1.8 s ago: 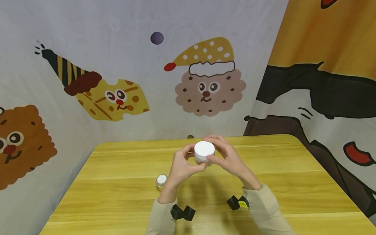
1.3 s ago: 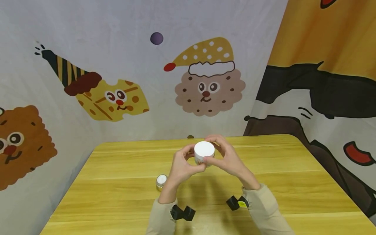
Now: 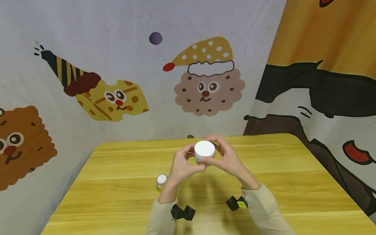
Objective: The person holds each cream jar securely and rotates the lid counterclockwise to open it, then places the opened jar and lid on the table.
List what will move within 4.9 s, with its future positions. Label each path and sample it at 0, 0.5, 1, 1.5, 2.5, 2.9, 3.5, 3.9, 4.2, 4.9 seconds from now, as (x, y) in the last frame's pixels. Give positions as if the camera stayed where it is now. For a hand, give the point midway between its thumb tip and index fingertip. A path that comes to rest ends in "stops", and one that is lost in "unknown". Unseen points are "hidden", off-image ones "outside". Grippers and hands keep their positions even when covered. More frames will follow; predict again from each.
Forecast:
large glass cream jar: (203, 159) (203, 159) (203, 158) (203, 158) (202, 159) (203, 159) (203, 158) (200, 156) (197, 156) (193, 157)
large white jar lid: (204, 149) (204, 149) (205, 149) (204, 148) (205, 149) (205, 149) (206, 146) (211, 147) (215, 148) (225, 154)
left hand: (205, 156) (205, 156) (205, 156) (205, 155) (205, 155) (205, 155) (205, 156) (202, 156) (199, 157) (195, 158)
right hand: (205, 151) (205, 150) (205, 146) (205, 148) (205, 150) (204, 148) (205, 147) (209, 147) (213, 150) (224, 157)

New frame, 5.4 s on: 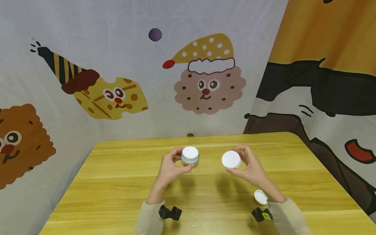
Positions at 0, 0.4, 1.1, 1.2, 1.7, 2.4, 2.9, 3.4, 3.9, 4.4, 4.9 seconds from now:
large glass cream jar: (190, 157) (189, 158) (189, 157) (189, 157) (189, 158) (189, 158) (189, 158) (189, 158) (189, 159) (189, 165) (193, 174)
large white jar lid: (231, 160) (234, 163) (238, 165) (238, 165) (238, 169) (237, 177) (237, 184) (237, 189) stops
left hand: (191, 158) (190, 159) (190, 159) (190, 159) (190, 159) (190, 160) (190, 160) (191, 160) (190, 160) (190, 168) (193, 178)
right hand: (232, 161) (235, 165) (237, 166) (237, 167) (236, 171) (235, 178) (234, 185) (232, 191) (233, 194) stops

